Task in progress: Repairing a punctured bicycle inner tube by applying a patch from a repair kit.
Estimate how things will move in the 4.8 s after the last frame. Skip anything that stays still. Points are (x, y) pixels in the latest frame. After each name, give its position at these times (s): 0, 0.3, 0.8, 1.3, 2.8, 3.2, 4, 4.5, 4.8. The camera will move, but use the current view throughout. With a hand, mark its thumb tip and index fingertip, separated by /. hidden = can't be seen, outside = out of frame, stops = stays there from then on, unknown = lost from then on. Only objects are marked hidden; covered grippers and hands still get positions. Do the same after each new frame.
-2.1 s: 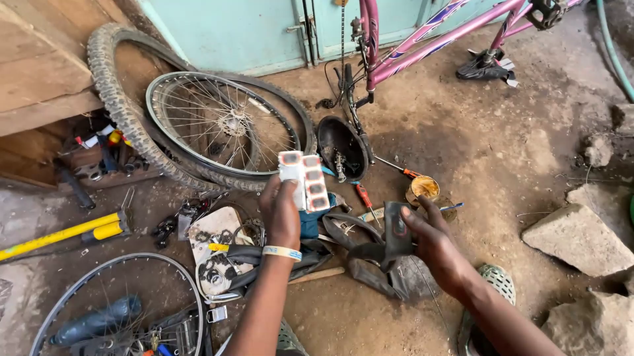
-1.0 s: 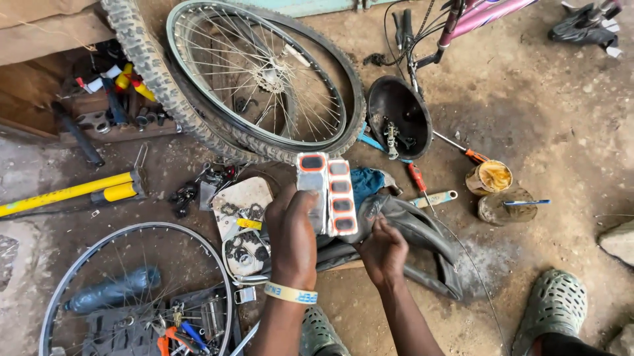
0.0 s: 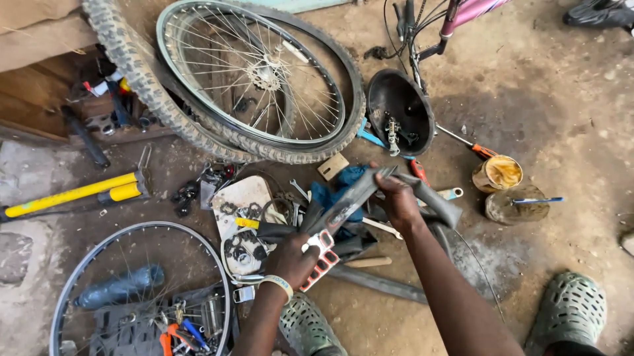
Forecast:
foil sheet of repair patches: (319, 257) (332, 235) (336, 232) (337, 245) (532, 233) (552, 249) (573, 235) (569, 223) (573, 218)
black rubber inner tube: (352, 201) (355, 203) (358, 209) (357, 208) (349, 242) stops
left hand: (314, 250)/(311, 254) (330, 241)/(323, 237) (337, 240)/(332, 240) (336, 253)/(327, 248) (508, 203)/(502, 189) (518, 218)/(508, 197) (527, 222)/(530, 197) (523, 214)/(532, 206) (557, 221)/(535, 215)
right hand: (377, 176)/(371, 163) (371, 193)/(372, 190) (383, 202)/(388, 203) (386, 228)/(392, 226) (567, 226)/(555, 213) (595, 227)/(581, 232) (617, 215)/(599, 220) (594, 218)/(582, 207) (589, 236)/(590, 197)

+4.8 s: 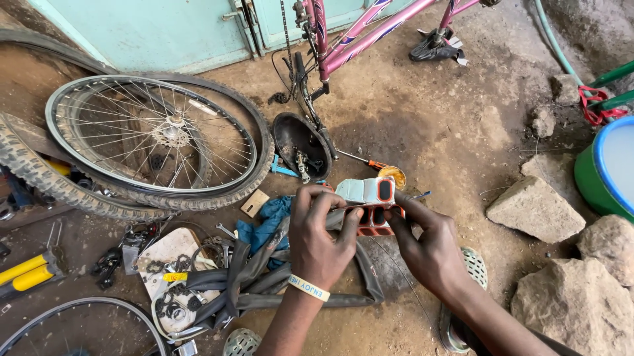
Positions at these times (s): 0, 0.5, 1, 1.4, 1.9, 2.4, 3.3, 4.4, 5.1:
foil sheet of repair patches: (371, 206) (369, 214) (365, 236) (368, 244) (374, 248) (364, 255) (364, 257) (363, 264) (370, 266)
left hand: (357, 211)/(342, 209) (373, 214)/(364, 209) (366, 214)/(361, 214) (362, 211)/(361, 212) (364, 214)/(355, 211) (379, 223)/(378, 223) (378, 226)/(366, 216) (370, 225)/(370, 223) (366, 226)/(370, 224)
right hand: (388, 216)/(381, 190) (385, 229)/(374, 193) (385, 221)/(386, 190) (385, 220)/(385, 224) (387, 229)/(385, 226) (379, 236)/(376, 223) (380, 242)/(381, 236) (370, 245)/(379, 237) (372, 245)/(376, 246)

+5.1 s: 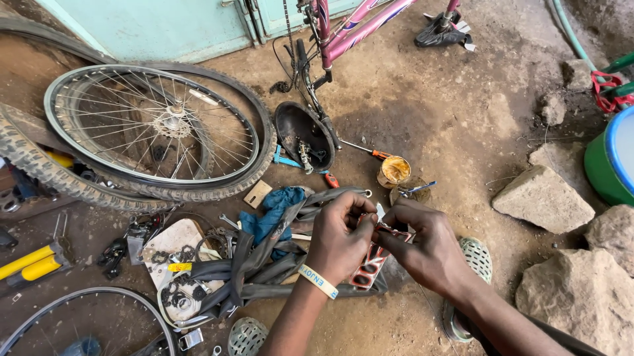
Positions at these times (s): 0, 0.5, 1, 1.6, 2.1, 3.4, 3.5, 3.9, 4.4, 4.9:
foil sheet of repair patches: (374, 257) (379, 237) (360, 245) (371, 223) (379, 232) (383, 252) (383, 253) (371, 267) (388, 262) (382, 270)
left hand: (370, 217)/(374, 215) (372, 215)/(366, 208) (356, 196)/(374, 229) (389, 228)/(385, 211) (358, 234)/(382, 207) (380, 218)/(383, 217) (378, 221)/(385, 222) (375, 231)/(373, 235) (377, 237)/(381, 229) (379, 237)/(371, 237)
right hand: (376, 236)/(381, 237) (364, 245)/(371, 238) (373, 245)/(368, 238) (386, 231)/(384, 222) (392, 223)/(382, 211) (392, 212)/(393, 220) (390, 220)/(385, 209) (381, 237)/(388, 238) (383, 227)/(387, 227) (381, 238)/(386, 243)

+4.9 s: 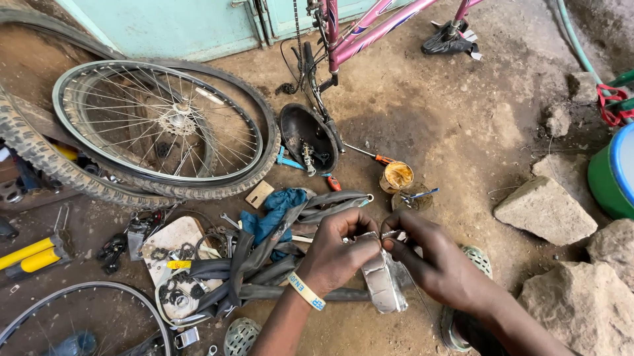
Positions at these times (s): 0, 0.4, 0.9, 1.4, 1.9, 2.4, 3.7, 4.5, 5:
foil sheet of repair patches: (382, 275) (354, 239) (209, 243) (192, 258) (189, 302) stops
small orange and black patch: hidden (418, 205) (376, 233) (235, 316) (242, 306) (360, 229) (398, 227) (399, 221) (389, 225)
left hand: (381, 241)/(373, 240) (334, 218)/(332, 216) (172, 254)/(162, 258) (143, 289)/(130, 275) (187, 266)/(153, 248) (351, 226)/(348, 228) (394, 222)/(398, 226) (392, 221)/(395, 216) (385, 217)/(388, 213)
right hand: (384, 242)/(388, 247) (412, 209)/(416, 206) (366, 238)/(368, 239) (231, 321)/(232, 316) (245, 305)/(243, 289) (359, 228)/(370, 228) (403, 235)/(403, 237) (411, 222)/(403, 230) (395, 233)/(391, 231)

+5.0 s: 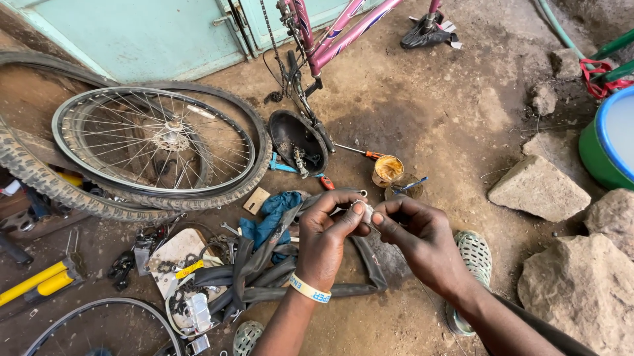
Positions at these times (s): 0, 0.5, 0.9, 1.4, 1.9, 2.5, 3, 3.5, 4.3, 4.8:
small orange and black patch: (367, 213) (373, 211) (376, 211) (380, 206) (376, 212) (375, 218) (374, 214) (373, 218) (378, 210) (380, 214)
left hand: (361, 206)/(364, 201) (368, 210)/(357, 196) (369, 216)/(374, 211) (376, 223)/(375, 211) (372, 221)/(373, 229) (367, 220)/(370, 225) (372, 219)/(368, 230) (364, 217)/(365, 227) (377, 220)/(372, 229) (369, 220)/(368, 228)
right hand: (373, 220)/(370, 219) (374, 219)/(377, 222) (378, 217)/(380, 222) (382, 213)/(383, 219) (379, 215)/(380, 222) (380, 219)/(379, 221) (378, 220)/(378, 223) (381, 221)/(380, 220) (384, 212)/(382, 218) (390, 213)/(387, 218)

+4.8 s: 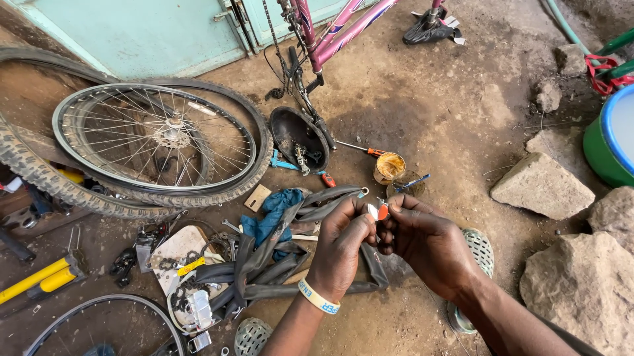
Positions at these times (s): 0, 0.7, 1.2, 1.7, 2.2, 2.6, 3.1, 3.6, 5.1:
left hand: (371, 218)/(370, 226) (355, 211)/(353, 210) (369, 211)/(377, 212) (365, 214)/(366, 219) (364, 208)/(363, 218) (372, 214)/(372, 222) (366, 207)/(369, 214) (365, 210)/(368, 215) (369, 209)/(365, 211)
right hand: (392, 211)/(389, 217) (394, 208)/(392, 216) (378, 217)/(382, 227) (384, 217)/(385, 221) (387, 214)/(388, 219) (383, 217)/(384, 226) (389, 211)/(385, 214) (389, 210)/(384, 214) (400, 204)/(399, 204)

